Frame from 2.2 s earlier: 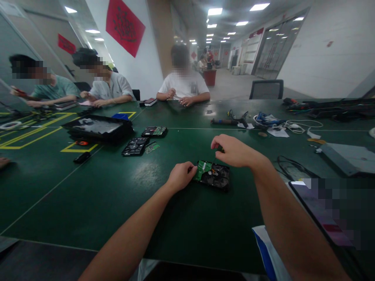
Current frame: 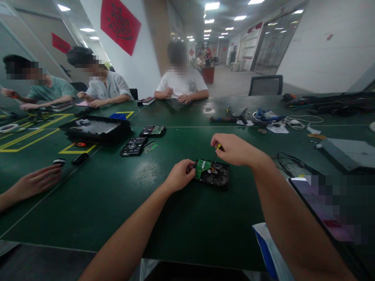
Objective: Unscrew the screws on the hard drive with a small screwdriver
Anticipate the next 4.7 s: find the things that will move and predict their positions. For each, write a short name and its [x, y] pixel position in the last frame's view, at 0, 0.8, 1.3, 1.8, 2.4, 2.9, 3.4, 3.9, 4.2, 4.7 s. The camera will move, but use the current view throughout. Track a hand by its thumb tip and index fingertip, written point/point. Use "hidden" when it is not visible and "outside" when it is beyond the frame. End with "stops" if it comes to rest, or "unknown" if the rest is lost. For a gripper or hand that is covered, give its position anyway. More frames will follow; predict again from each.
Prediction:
left hand: [194, 170]/[197, 165] [195, 170]/[197, 165] [195, 170]/[197, 165] [195, 170]/[196, 165] [195, 170]/[196, 165] [194, 170]/[196, 165] [194, 170]/[198, 164] [198, 174]/[202, 169] [199, 188]/[201, 169] [202, 179]/[203, 166]
right hand: [218, 150]/[214, 147] [215, 150]/[214, 151] [214, 149]/[215, 149] [217, 149]/[214, 145] [212, 138]/[209, 144] [213, 139]/[213, 141] [211, 139]/[208, 144] [211, 137]/[210, 146] [211, 140]/[206, 141] [211, 134]/[210, 139]

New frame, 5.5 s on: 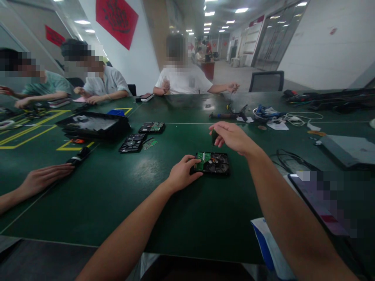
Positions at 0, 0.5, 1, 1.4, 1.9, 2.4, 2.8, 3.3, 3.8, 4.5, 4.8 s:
left hand: [201, 173]/[201, 161] [201, 173]/[200, 161] [201, 173]/[200, 161] [200, 173]/[201, 161] [200, 173]/[201, 161] [201, 173]/[200, 161] [196, 163]/[200, 162] stops

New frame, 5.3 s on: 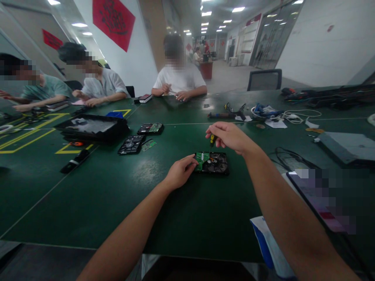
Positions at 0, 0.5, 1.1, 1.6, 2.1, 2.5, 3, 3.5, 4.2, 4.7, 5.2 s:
right hand: [208, 127]/[208, 133] [209, 130]/[215, 132] [207, 127]/[209, 132] [207, 126]/[204, 131] [206, 131]/[212, 133] [209, 126]/[208, 133] [208, 129]/[211, 135] [216, 125]/[210, 128] [212, 125]/[208, 130] [211, 127]/[213, 130] [209, 130]/[212, 131]

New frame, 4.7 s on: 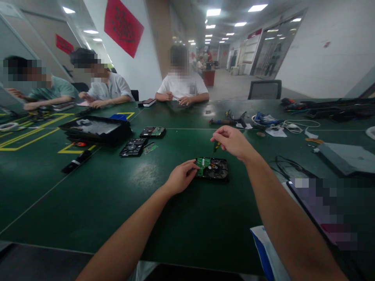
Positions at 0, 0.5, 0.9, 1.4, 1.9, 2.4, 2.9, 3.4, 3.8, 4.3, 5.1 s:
left hand: [195, 170]/[200, 169] [195, 170]/[200, 168] [195, 170]/[200, 169] [195, 170]/[199, 168] [195, 170]/[200, 168] [195, 170]/[200, 168] [195, 170]/[200, 168] [202, 176]/[202, 167] [198, 178]/[202, 166] [194, 178]/[199, 167] [194, 178]/[199, 168]

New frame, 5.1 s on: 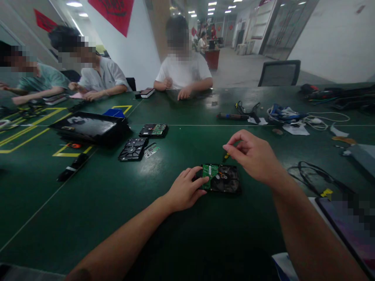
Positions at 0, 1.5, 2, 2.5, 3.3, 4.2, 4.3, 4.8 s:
small black and yellow screwdriver: [226, 156] [231, 155] [233, 158] [226, 147] [235, 155] [232, 158] stops
right hand: [224, 146]/[229, 147] [228, 160]/[233, 148] [226, 161]/[236, 149] [223, 152]/[226, 138] [230, 160]/[242, 144] [227, 162]/[236, 147] stops

